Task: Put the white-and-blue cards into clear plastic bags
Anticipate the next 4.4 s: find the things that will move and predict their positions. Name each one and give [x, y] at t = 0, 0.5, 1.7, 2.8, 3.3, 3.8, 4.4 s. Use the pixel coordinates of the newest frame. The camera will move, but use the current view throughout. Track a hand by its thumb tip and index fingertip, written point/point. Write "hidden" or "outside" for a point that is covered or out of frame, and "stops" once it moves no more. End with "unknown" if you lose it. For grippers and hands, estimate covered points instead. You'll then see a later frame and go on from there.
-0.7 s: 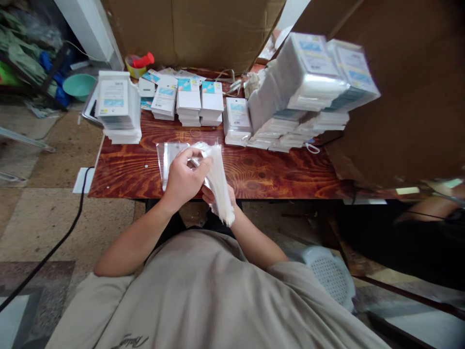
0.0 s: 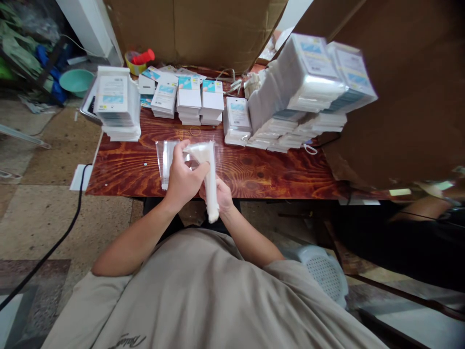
bunch of clear plastic bags: [208, 177] [194, 171] [188, 167] [121, 159] [126, 164] [142, 158] [171, 173]
smaller bunch of clear plastic bags: hidden hidden hidden [185, 158] [175, 164] [176, 162] hidden
left hand: [206, 163]/[193, 142] [192, 164]/[191, 171] [174, 153]/[181, 166] [118, 159]/[112, 146] [123, 165]/[119, 152] [145, 163]/[140, 149] [171, 175]/[165, 155]
right hand: [209, 178]/[205, 177] [208, 178]/[205, 173] [206, 175]/[206, 169] [192, 157]/[191, 154] [184, 161]/[188, 150] [158, 180]/[166, 176] [179, 158]/[183, 164]

